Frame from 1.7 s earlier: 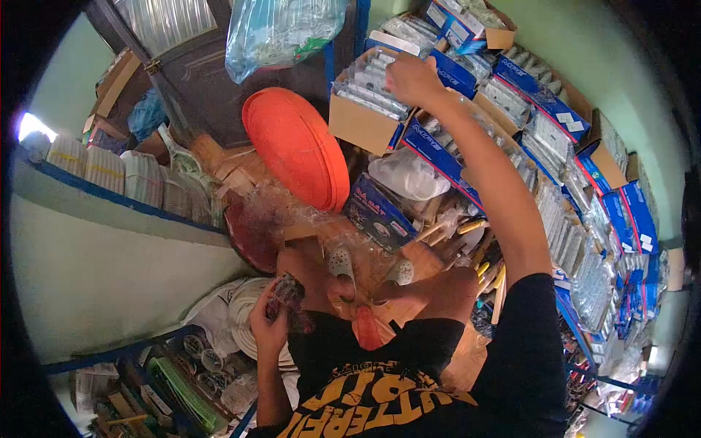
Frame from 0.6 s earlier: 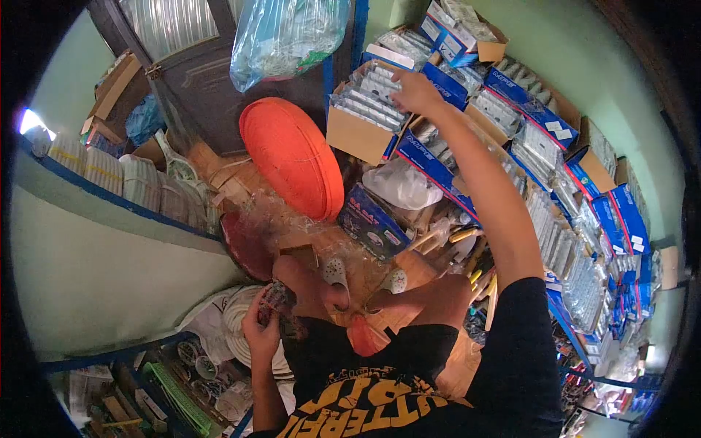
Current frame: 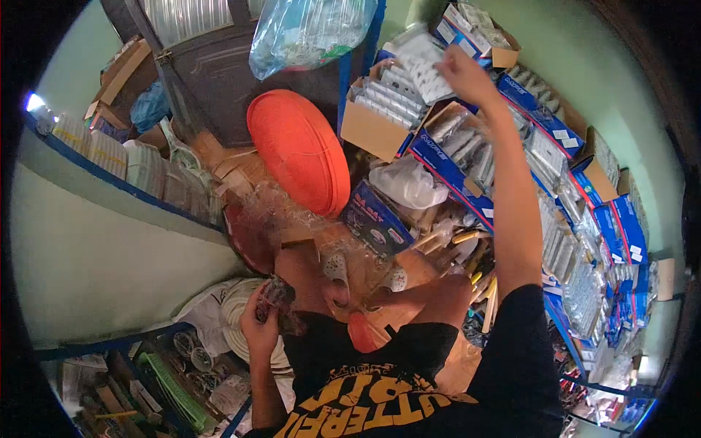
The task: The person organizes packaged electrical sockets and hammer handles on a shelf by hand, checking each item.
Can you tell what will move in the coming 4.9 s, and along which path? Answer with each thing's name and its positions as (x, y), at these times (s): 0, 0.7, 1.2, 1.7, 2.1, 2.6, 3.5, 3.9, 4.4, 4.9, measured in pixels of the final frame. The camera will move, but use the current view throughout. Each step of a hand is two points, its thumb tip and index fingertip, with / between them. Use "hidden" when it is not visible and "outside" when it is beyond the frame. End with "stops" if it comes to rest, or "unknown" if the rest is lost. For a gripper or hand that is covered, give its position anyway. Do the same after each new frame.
red patterned cloth: (277, 299) (436, 295) (420, 305) (362, 296) (390, 310) (380, 316) (380, 320) (361, 308) (350, 291) (342, 318)
white socket in clear plastic bag: (423, 64) (438, 311) (416, 325) (410, 326) (414, 340) (412, 364) (396, 348) (386, 352) (380, 346) (411, 297)
left hand: (276, 306)/(268, 284) (426, 326)/(455, 302) (408, 318)/(434, 291) (360, 274)/(367, 242) (402, 315)/(401, 290) (378, 306)/(384, 287) (376, 322)/(374, 308) (363, 311)/(360, 292) (351, 298)/(346, 278) (342, 318)/(323, 290)
right hand: (436, 69)/(446, 60) (467, 290)/(431, 274) (440, 303)/(409, 289) (430, 308)/(399, 305) (427, 303)/(400, 306) (428, 356)/(398, 344) (395, 334)/(386, 313) (387, 336)/(370, 324) (379, 329)/(370, 324) (440, 283)/(402, 269)

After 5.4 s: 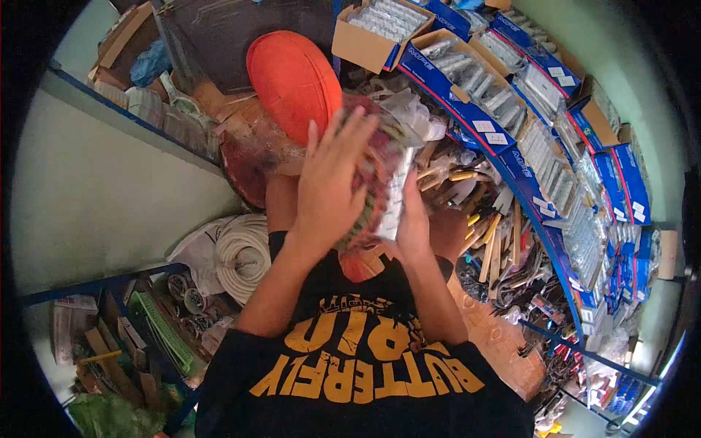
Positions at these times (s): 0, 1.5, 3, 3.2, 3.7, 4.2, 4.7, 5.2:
red patterned cloth: (370, 175) (365, 206) (362, 189) (359, 194) (372, 198) (321, 174) (299, 144) (313, 25)
white socket in clear plastic bag: (396, 186) (399, 187) (401, 193) (394, 183) (402, 201) (382, 178) (405, 123) outside
left hand: (361, 176)/(372, 121) (362, 211)/(362, 184) (368, 179)/(366, 164) (365, 160)/(364, 148) (364, 208)/(375, 176) (311, 159)/(308, 133) (379, 176)/(375, 120) (344, 1)/outside
right hand: (416, 176)/(385, 160) (435, 170)/(389, 159) (438, 184)/(416, 165) (414, 179)/(399, 171) (433, 185)/(388, 157) (385, 169)/(392, 145) (445, 102)/(430, 101) outside

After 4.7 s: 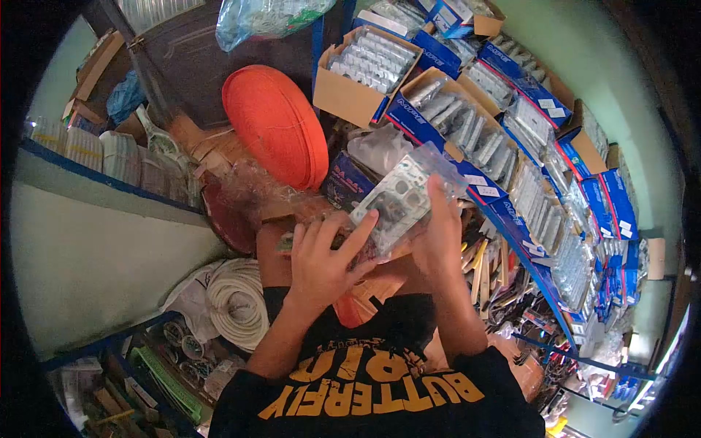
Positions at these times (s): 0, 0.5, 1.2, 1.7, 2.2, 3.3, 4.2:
red patterned cloth: (291, 239) (293, 87) (294, 93) (297, 99) (270, 103) (301, 116) (315, 108)
white socket in clear plastic bag: (399, 200) (372, 52) (361, 63) (363, 78) (363, 68) (361, 75) (370, 68)
left hand: (375, 263)/(370, 212) (328, 54)/(327, 40) (341, 48)/(340, 37) (348, 67)/(342, 64) (335, 99)/(345, 75) (341, 92)/(333, 83) (336, 85)/(353, 67)
right hand: (443, 180)/(424, 170) (411, 53)/(427, 46) (361, 58)/(375, 48) (361, 71)/(375, 79) (370, 74)/(376, 62) (371, 82)/(384, 70) (390, 76)/(396, 72)

